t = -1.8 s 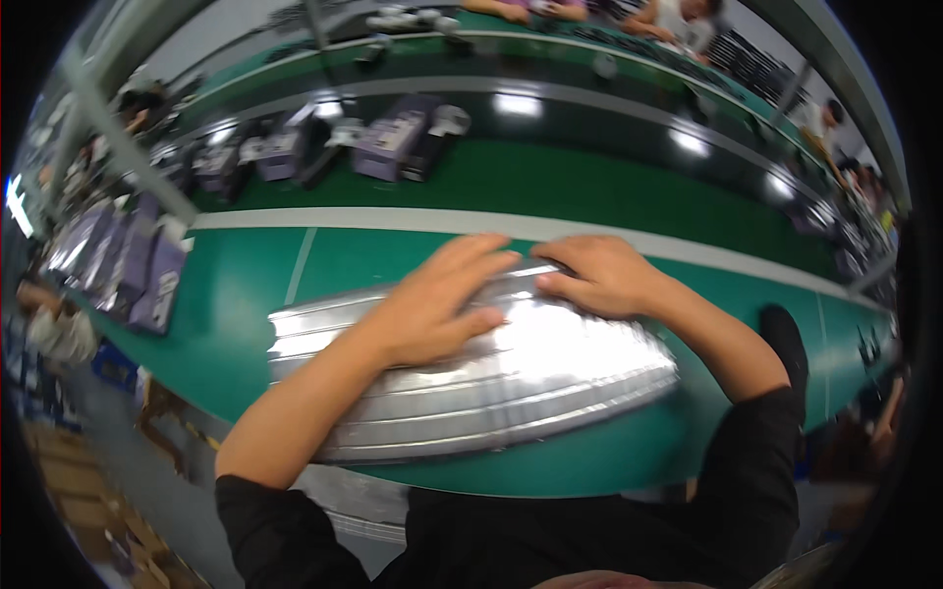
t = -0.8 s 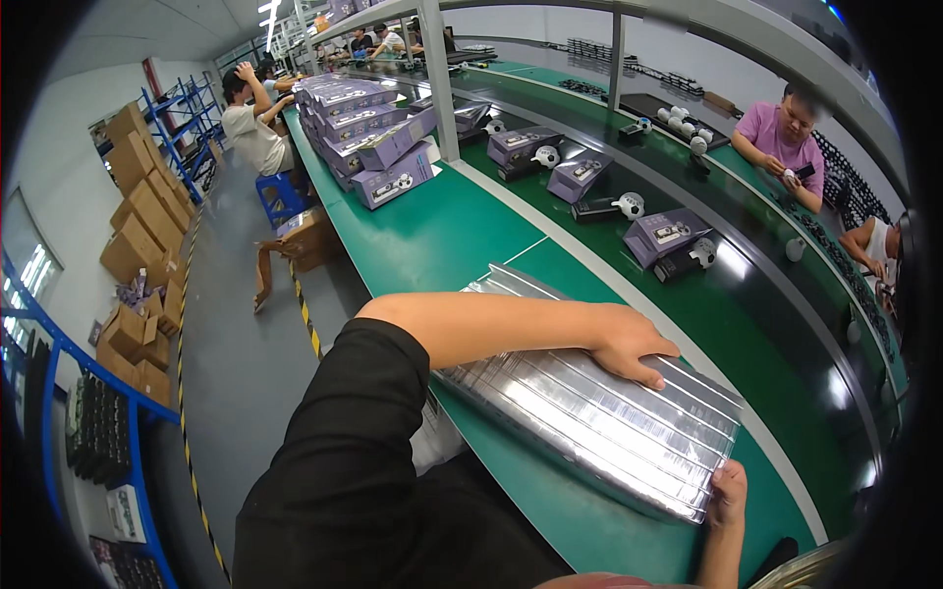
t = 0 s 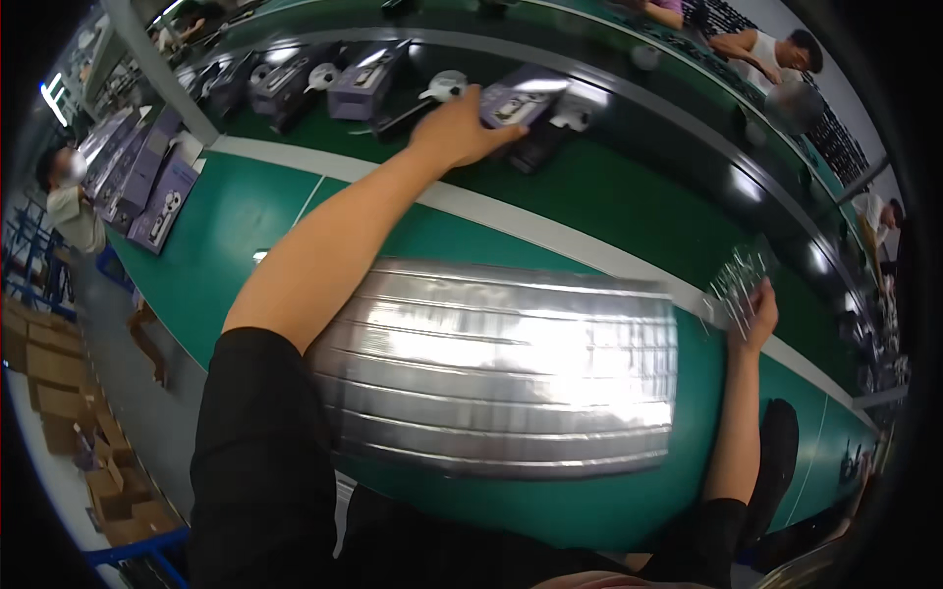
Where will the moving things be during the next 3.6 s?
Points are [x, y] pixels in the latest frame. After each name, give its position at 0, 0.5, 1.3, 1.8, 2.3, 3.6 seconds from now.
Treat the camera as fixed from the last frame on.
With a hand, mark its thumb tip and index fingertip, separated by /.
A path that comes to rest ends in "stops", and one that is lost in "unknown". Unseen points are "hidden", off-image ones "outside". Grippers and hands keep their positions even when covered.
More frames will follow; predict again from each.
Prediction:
purple microphone box: [523, 100] [481, 71] [625, 175] [678, 185] stops
purple microphone box: [368, 81] [368, 81] [368, 81] [368, 81] [427, 79] [420, 79]
black microphone with soccer-ball head: [553, 130] [557, 149] [719, 215] [790, 379] stops
black microphone with soccer-ball head: [423, 102] [423, 102] [423, 102] [423, 102] [423, 102] [561, 52]
clear plastic air-column sleeve: [737, 290] [558, 153] [712, 216] [746, 254] [746, 254] hidden
clear plastic air-column sleeve: hidden hidden hidden [503, 364] [494, 360] [546, 54]
left hand: [519, 133]/[479, 91] [501, 97]/[459, 61] [570, 133]/[557, 115] [520, 96]/[512, 84] [470, 89]/[437, 54] [464, 116]/[422, 86]
right hand: [766, 274]/[756, 294] [572, 127]/[576, 132] [722, 236]/[717, 200] [728, 320]/[719, 329] [645, 375]/[635, 383] [599, 84]/[588, 60]

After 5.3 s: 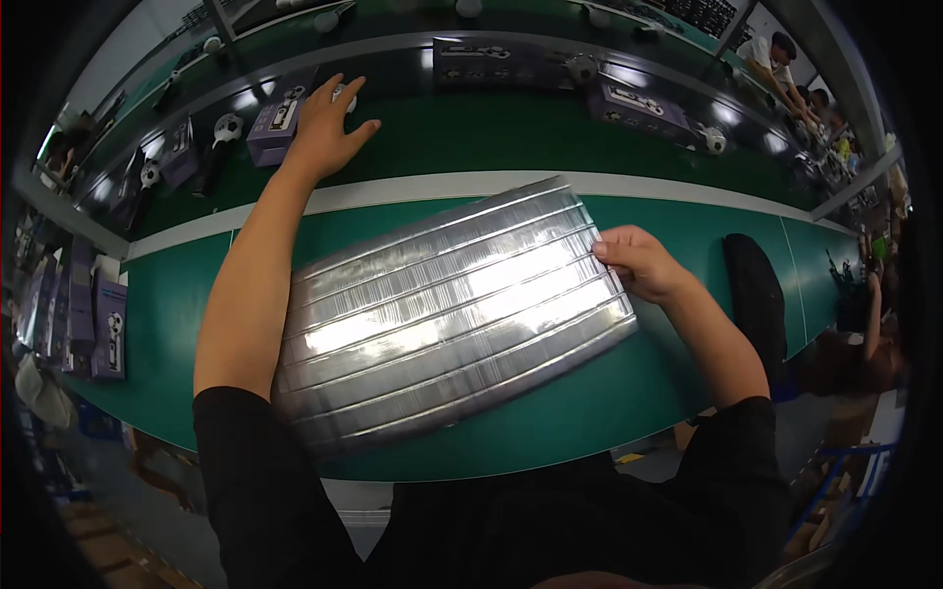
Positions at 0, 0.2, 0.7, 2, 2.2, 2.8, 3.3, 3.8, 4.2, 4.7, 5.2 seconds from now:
purple microphone box: [280, 122] [273, 123] [274, 100] [459, 113] [540, 113] [556, 120] stops
purple microphone box: [180, 152] [180, 152] [180, 152] [180, 152] [180, 152] [180, 152] [180, 152] [180, 152] [227, 127] [230, 121] [244, 112]
black microphone with soccer-ball head: [342, 100] [342, 100] [342, 100] [559, 107] [632, 125] [640, 141] stops
clear plastic air-column sleeve: [460, 312] [458, 313] [627, 136] [556, 114] [625, 129] [628, 143] [628, 143] [628, 143] [628, 143] [628, 143] hidden
clear plastic air-column sleeve: hidden hidden hidden hidden hidden [437, 317] [436, 312] [418, 313] [430, 308] [576, 214] [481, 79]
left hand: [369, 120]/[358, 72] [346, 116]/[331, 75] [312, 115]/[270, 108] [413, 147]/[401, 79] [408, 122]/[382, 70] [329, 114]/[295, 107] [315, 119]/[286, 118] [295, 115]/[272, 120] [285, 117]/[264, 116] [277, 118]/[249, 112] [275, 122]/[240, 111]
right hand: [598, 242]/[583, 262] [597, 242]/[592, 261] [647, 99]/[636, 109] [564, 117]/[547, 89] [604, 122]/[598, 108] [586, 258]/[575, 269] [584, 247]/[572, 262] [560, 247]/[557, 268] [573, 228]/[584, 264] [609, 237]/[595, 210] [515, 84]/[486, 57]

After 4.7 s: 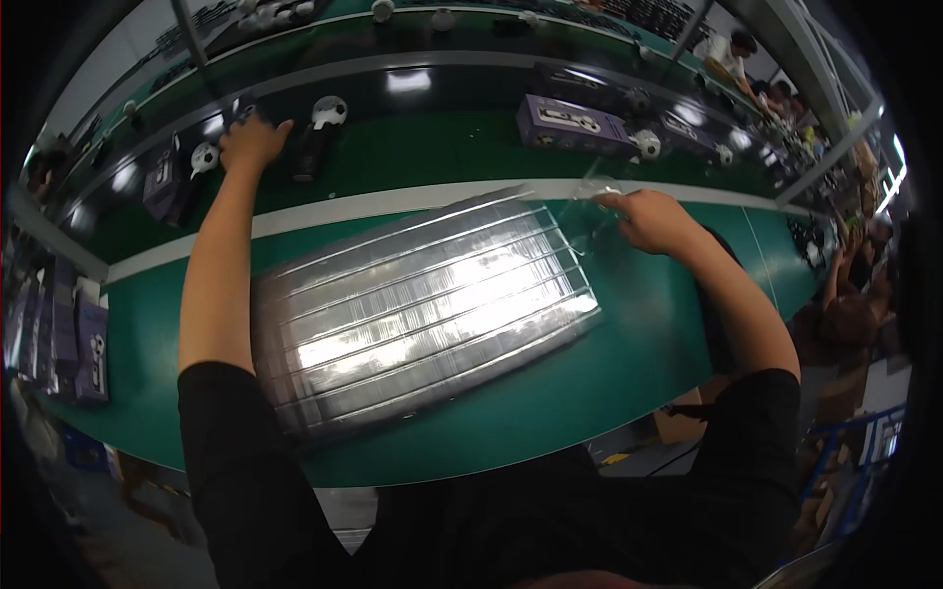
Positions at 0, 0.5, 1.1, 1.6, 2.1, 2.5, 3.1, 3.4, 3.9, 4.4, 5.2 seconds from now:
purple microphone box: [245, 121] [253, 116] [287, 111] [446, 106] [520, 116] stops
purple microphone box: [165, 181] [165, 181] [165, 181] [165, 181] [165, 181] [165, 181] [165, 181] [238, 129] [210, 131] [285, 130] [314, 103]
black microphone with soccer-ball head: [318, 133] [318, 133] [378, 129] [517, 100] [589, 113] stops
black microphone with soccer-ball head: [196, 172] [196, 172] [196, 172] [196, 172] [196, 172] [196, 172] [196, 172] [196, 172] [196, 172] [196, 172] [377, 125]
clear plastic air-column sleeve: [586, 214] [498, 89] [381, 134] [489, 113] [599, 108] [599, 108] [599, 108] [599, 108] [599, 108] [599, 108] hidden
clear plastic air-column sleeve: hidden hidden hidden hidden [479, 325] [475, 321] [460, 328] [470, 319] [462, 313] [653, 227] [379, 123]
left hand: [285, 124]/[253, 118] [281, 130]/[242, 119] [310, 128]/[271, 118] [414, 137]/[401, 73] [374, 115]/[349, 72] [377, 103]/[360, 67] [335, 107]/[317, 69] [287, 118]/[264, 85] [220, 134]/[198, 127] [278, 113]/[251, 117] [339, 121]/[294, 94]
right hand: [620, 231]/[604, 209] [532, 94]/[505, 68] [422, 120]/[397, 108] [522, 109]/[519, 95] [593, 206]/[590, 209] [611, 231]/[598, 246] [583, 267]/[591, 279] [565, 266]/[579, 280] [547, 263]/[545, 278] [668, 210]/[654, 211] [428, 103]/[394, 94]

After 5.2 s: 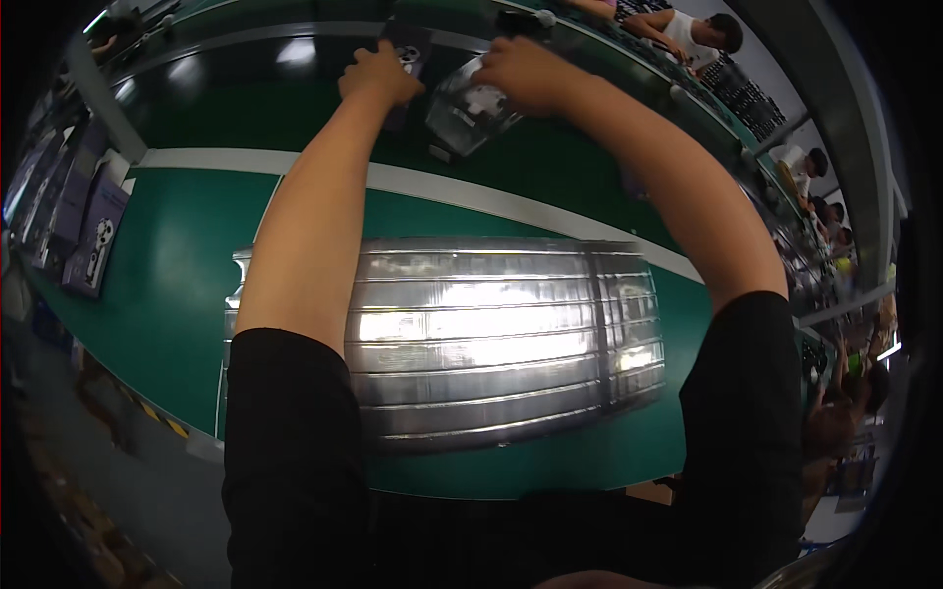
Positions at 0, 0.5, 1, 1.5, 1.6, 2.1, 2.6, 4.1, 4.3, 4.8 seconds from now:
purple microphone box: [404, 62] [487, 69] [584, 119] [731, 204] stops
black microphone with soccer-ball head: [471, 112] [576, 35] [644, 134] [745, 207] stops
clear plastic air-column sleeve: [469, 109] [570, 35] [653, 140] [725, 176] stops
left hand: [421, 88]/[384, 44] [464, 110]/[451, 53] [516, 93]/[502, 38] [461, 105]/[443, 82] [450, 119]/[434, 102] [461, 133]/[454, 114] [477, 141]/[472, 119] [484, 149]/[481, 103] [482, 149]/[483, 98] [483, 148]/[484, 95]
right hand: [519, 105]/[488, 83] [602, 72]/[604, 57] [625, 128]/[628, 124] [654, 263]/[657, 276] [640, 259]/[646, 272] [632, 254]/[637, 266] [632, 252]/[635, 264] stops

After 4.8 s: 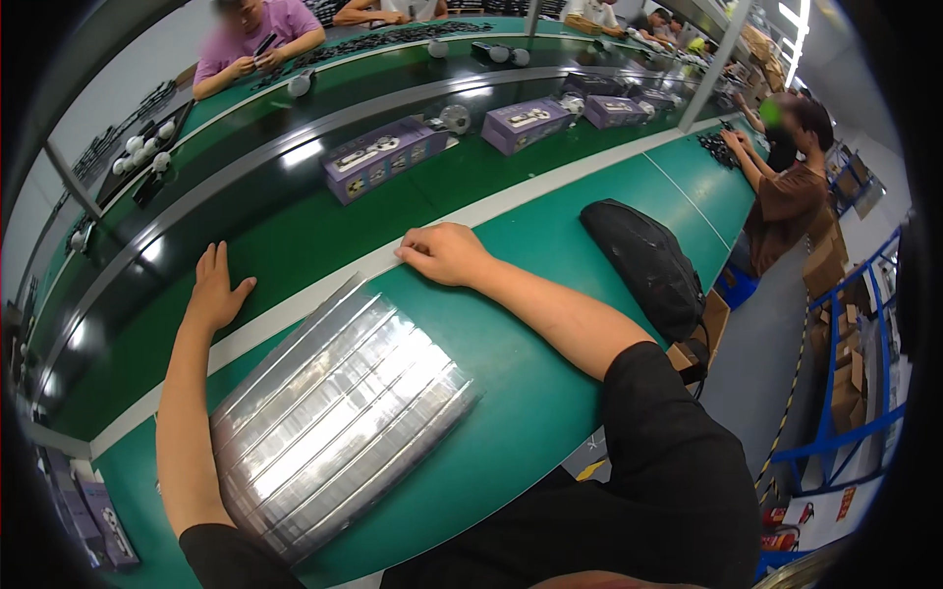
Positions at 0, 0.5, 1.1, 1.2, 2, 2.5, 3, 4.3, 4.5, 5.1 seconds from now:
left hand: [248, 282]/[220, 242] [270, 270]/[239, 236] unknown
right hand: [404, 256]/[418, 258] [419, 245]/[416, 239] [430, 228]/[443, 233] [430, 228]/[444, 233] [432, 229]/[438, 230] [434, 234]/[433, 232] [437, 234]/[431, 231] [438, 235]/[433, 233] [436, 236]/[431, 235] [431, 250]/[425, 246]

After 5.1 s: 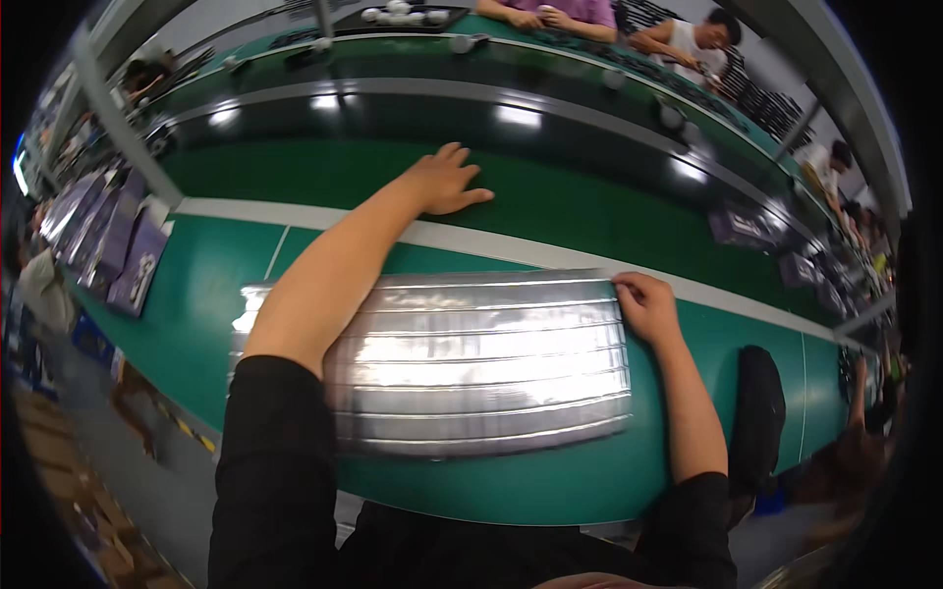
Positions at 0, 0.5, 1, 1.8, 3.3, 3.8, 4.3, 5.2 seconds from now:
right hand: [622, 288]/[618, 281] [620, 290]/[615, 282] [618, 290]/[613, 280] [608, 288]/[603, 279] [616, 261]/[612, 254] [613, 287]/[608, 280] [612, 274]/[615, 265] [601, 267]/[605, 254]

